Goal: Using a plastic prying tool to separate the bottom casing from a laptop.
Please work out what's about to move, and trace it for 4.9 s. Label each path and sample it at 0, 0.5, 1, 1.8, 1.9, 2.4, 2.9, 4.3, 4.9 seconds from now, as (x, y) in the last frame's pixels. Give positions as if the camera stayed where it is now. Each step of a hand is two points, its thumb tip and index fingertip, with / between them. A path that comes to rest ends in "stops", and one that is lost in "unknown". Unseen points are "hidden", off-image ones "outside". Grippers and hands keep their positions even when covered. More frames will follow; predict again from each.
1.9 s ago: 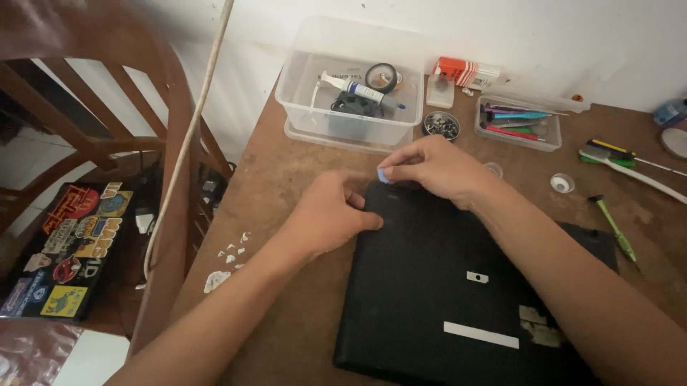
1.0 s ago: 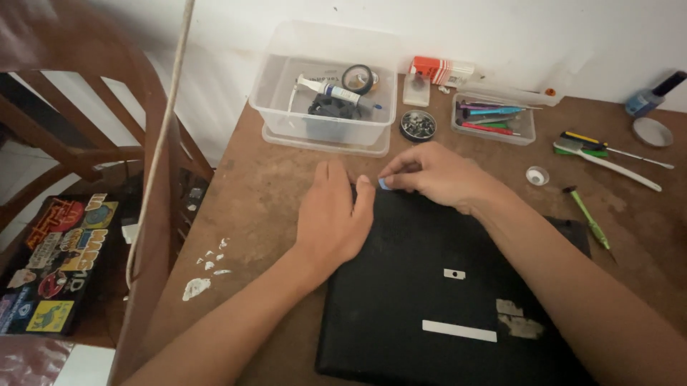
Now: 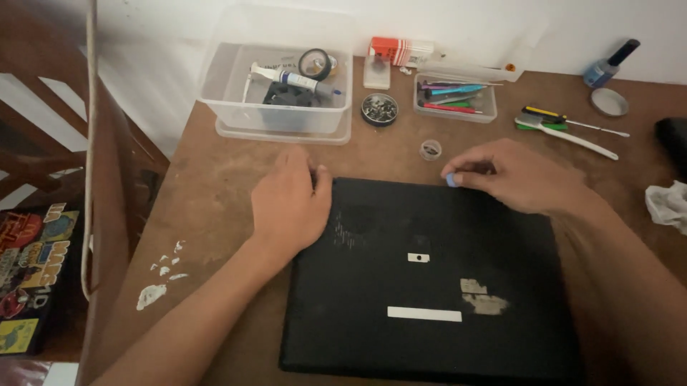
blue plastic prying pick: (451, 180) (515, 185) (550, 203) (556, 209) (553, 215) (558, 237) (554, 248) (562, 289) (573, 315)
left hand: (319, 169)/(307, 181) (317, 167)/(309, 181) (332, 172)/(307, 169) (545, 182)/(541, 191) (559, 187)/(542, 196) (560, 195)/(538, 195) (545, 181)/(525, 183) (547, 194)/(519, 184) (545, 192)/(519, 187)
right hand: (453, 177)/(443, 181) (515, 184)/(503, 184) (558, 201)/(545, 199) (567, 212)/(557, 201) (564, 219)/(554, 212) (569, 242)/(555, 232) (561, 249)/(549, 245) (565, 289)/(558, 293) (575, 319)/(570, 317)

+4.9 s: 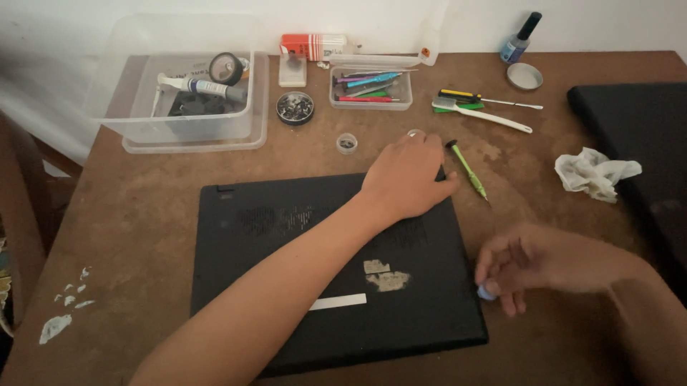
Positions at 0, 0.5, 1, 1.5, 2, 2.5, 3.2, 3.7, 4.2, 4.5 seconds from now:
blue plastic prying pick: (485, 292) (472, 253) (474, 262) (483, 288) (473, 252) (470, 245) (482, 279) (485, 286) (485, 289) (488, 298)
left hand: (454, 173)/(431, 171) (454, 175)/(433, 167) (454, 173)/(435, 168) (452, 173)/(439, 168) (476, 229)/(464, 216) (482, 214)/(459, 208) (482, 217)/(457, 207) (475, 226)/(457, 203) (476, 227)/(459, 206) (472, 227)/(463, 205)
right hand: (486, 295)/(483, 294) (474, 255)/(469, 255) (481, 263)/(473, 263) (485, 287)/(479, 286) (479, 249)/(475, 249) (472, 244)/(469, 248) (482, 280)/(482, 276) (490, 287)/(486, 286) (485, 286)/(488, 292) (488, 299)/(489, 290)

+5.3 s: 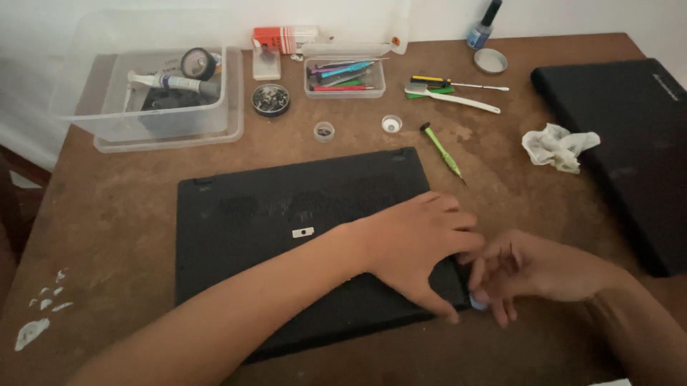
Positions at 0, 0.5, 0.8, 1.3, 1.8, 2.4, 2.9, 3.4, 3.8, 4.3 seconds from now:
blue plastic prying pick: (478, 301) (456, 232) (427, 162) (366, 151) (333, 154) (344, 151) (358, 146) (341, 150) (321, 153) (294, 157)
left hand: (454, 326)/(456, 260) (431, 320)/(410, 238) (273, 218)/(248, 177) (265, 185)/(242, 178) (248, 175)/(230, 183) (294, 181)/(274, 169) (327, 158)/(318, 158) (321, 169)/(310, 149) (237, 178)/(223, 178) (231, 179)/(227, 182)
right hand: (478, 303)/(478, 303) (463, 232)/(452, 232) (430, 161)/(423, 160) (361, 143)/(357, 155) (329, 148)/(328, 163) (339, 145)/(336, 160) (358, 141)/(351, 153) (340, 146)/(334, 149) (317, 150)/(315, 152) (291, 153)/(288, 149)

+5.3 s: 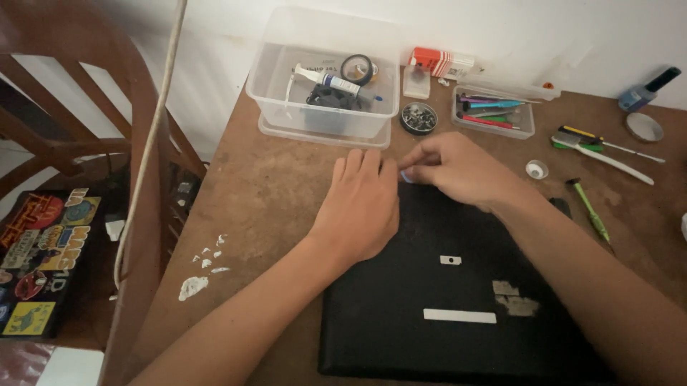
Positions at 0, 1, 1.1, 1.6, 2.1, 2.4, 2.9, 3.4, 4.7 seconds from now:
blue plastic prying pick: (407, 176) (377, 176) (371, 176) (341, 178) (341, 177) (359, 175) (413, 161) (390, 144) (380, 152)
black laptop with white labels: (457, 271) (454, 271) (456, 273) (458, 277) (456, 277) (455, 274) (452, 286) (447, 280) (446, 284)
left hand: (388, 195)/(384, 187) (368, 207)/(336, 183) (359, 208)/(336, 185) (340, 197)/(336, 188) (379, 329)/(337, 278) outside/(330, 259) (312, 316)/(324, 230) (381, 195)/(364, 183) (347, 229)/(328, 228)
right hand: (406, 172)/(398, 167) (378, 171)/(374, 164) (372, 172)/(366, 164) (343, 176)/(339, 163) (342, 174)/(337, 172) (362, 169)/(355, 168) (413, 160)/(409, 153) (391, 141)/(384, 134) (377, 147)/(369, 143)

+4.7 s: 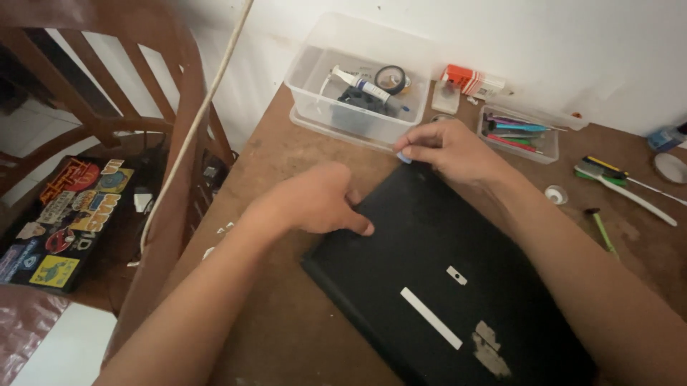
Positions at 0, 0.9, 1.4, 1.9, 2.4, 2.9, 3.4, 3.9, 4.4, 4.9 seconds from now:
blue plastic prying pick: (404, 157) (401, 156) (389, 168) (373, 181) (366, 185) (354, 202) (364, 189) (373, 181) hidden hidden
black laptop with white labels: (453, 287) (455, 288) (455, 288) (449, 286) (445, 287) (454, 288) (455, 289) (455, 288) (441, 300) (435, 288)
left hand: (364, 222)/(345, 220) (429, 210)/(371, 192) (428, 212)/(370, 190) (316, 290)/(314, 251) (312, 286)/(321, 234) (383, 285)/(338, 241) (403, 269)/(333, 228) (403, 249)/(339, 235) (441, 224)/(422, 192) (404, 196)/(366, 178)
right hand: (401, 152)/(393, 147) (400, 149)/(392, 149) (387, 157)/(377, 160) (368, 172)/(362, 178) (363, 179)/(352, 183) (348, 197)/(341, 204) (361, 187)/(349, 183) (373, 177)/(357, 176) (615, 309)/(618, 279) (588, 329)/(575, 347)

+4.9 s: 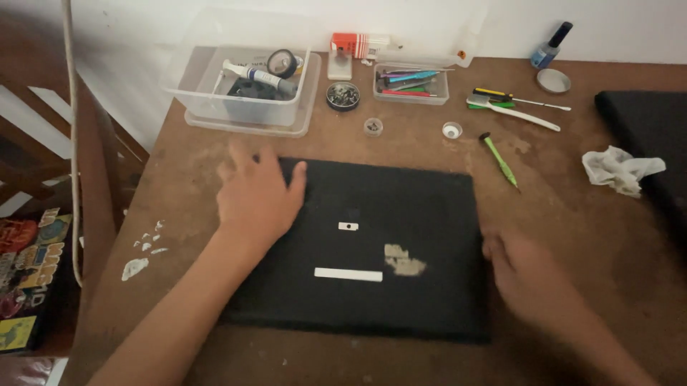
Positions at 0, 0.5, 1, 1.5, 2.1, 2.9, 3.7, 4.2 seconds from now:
blue plastic prying pick: hidden hidden hidden hidden hidden hidden (461, 162) (450, 170)
black laptop with white labels: (356, 241) (365, 227) (383, 248) (378, 241) (377, 248) (346, 241) (359, 251) (361, 244)
small clear cup of screws: (372, 127) (372, 127) (372, 127) (408, 119) (443, 111) stops
left hand: (301, 165)/(267, 158) (293, 223)/(244, 231) (314, 238)/(265, 256) (343, 207)/(337, 175) (357, 200)/(336, 172) (388, 139)/(366, 137) (405, 139)/(382, 133) (414, 151)/(394, 137)
right hand: (493, 240)/(488, 258) (454, 153)/(436, 154) (436, 146)/(411, 147) (344, 113)/(364, 128) (454, 107)/(465, 96) (396, 150)/(420, 158) (457, 163)/(457, 144) (454, 172)/(454, 154)

